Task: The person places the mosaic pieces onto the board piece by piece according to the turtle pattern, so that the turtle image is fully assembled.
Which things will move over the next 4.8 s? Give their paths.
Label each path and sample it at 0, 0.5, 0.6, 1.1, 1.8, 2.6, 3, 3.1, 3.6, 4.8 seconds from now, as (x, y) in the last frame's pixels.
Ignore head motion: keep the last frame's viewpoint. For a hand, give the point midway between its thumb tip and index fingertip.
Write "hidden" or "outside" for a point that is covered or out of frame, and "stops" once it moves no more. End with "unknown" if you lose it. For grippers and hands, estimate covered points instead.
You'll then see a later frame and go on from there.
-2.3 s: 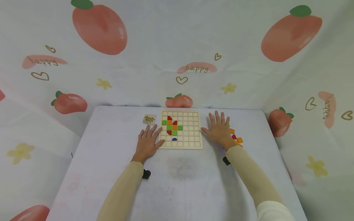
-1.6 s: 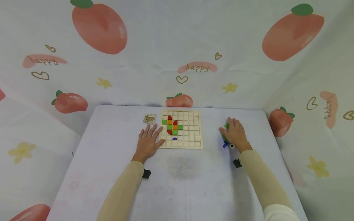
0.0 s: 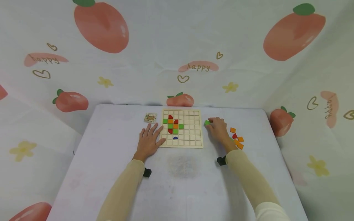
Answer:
green square tile: (207, 123) (192, 124) (189, 124) (187, 126) stops
green square tile: (226, 136) (226, 136) (226, 136) (226, 136) (226, 136) (226, 136) (226, 136) (226, 136) (226, 136) (218, 132)
right hand: (206, 123) (190, 125) (187, 125) (185, 126) (185, 127) (200, 126) (211, 126) (213, 127) (225, 131) (217, 132)

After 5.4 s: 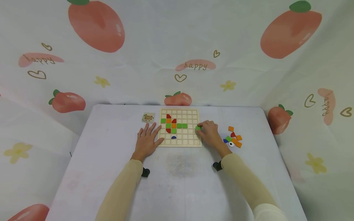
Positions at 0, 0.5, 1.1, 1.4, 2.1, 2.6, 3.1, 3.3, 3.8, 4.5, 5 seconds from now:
green square tile: (198, 128) (183, 130) (179, 131) stops
orange square tile: (231, 128) (231, 128) (231, 128) (231, 128) (231, 128) (231, 128) (231, 128) (231, 128) (230, 129) (230, 128) (215, 125)
right hand: (195, 129) (181, 131) (176, 131) (176, 132) (191, 126) (208, 125) (223, 127) (226, 127) (230, 128) (228, 128) (213, 126)

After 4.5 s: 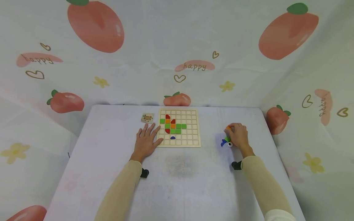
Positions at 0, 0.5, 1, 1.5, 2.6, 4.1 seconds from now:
orange square tile: (228, 128) (214, 126) (199, 127) (186, 130) stops
right hand: (227, 129) (212, 126) (196, 128) (183, 131) (182, 132) (227, 130)

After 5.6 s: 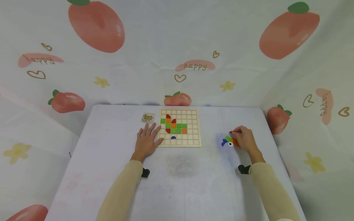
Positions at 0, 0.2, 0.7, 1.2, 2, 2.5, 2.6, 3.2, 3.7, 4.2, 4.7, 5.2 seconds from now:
red quarter-circle tile: (232, 133) (228, 130) (215, 125) (201, 122) (190, 121) stops
right hand: (233, 133) (229, 130) (215, 124) (201, 122) (188, 120) (188, 122) (188, 122) (192, 123) (202, 127) (220, 131) (228, 136) (227, 139)

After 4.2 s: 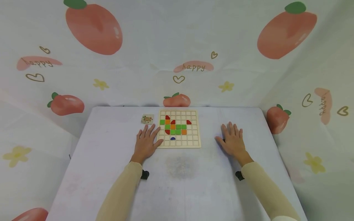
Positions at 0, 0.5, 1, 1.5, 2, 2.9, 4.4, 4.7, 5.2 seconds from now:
green square tile: (228, 139) (228, 139) (227, 138) (226, 136) (217, 129) (192, 126) (189, 127) stops
right hand: (219, 131) (228, 137) (227, 139) (227, 135) (216, 130) (191, 125) (189, 127) (196, 127) (209, 131)

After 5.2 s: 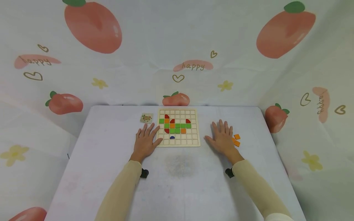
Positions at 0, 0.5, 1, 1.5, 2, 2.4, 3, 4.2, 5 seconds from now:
blue semicircle tile: (222, 143) (222, 143) (222, 143) (221, 143) (215, 140) (206, 137) (188, 136) (184, 137) (184, 137)
right hand: (209, 130) (219, 137) (220, 144) (221, 144) (215, 141) (204, 139) (187, 138) (182, 139) (192, 134)

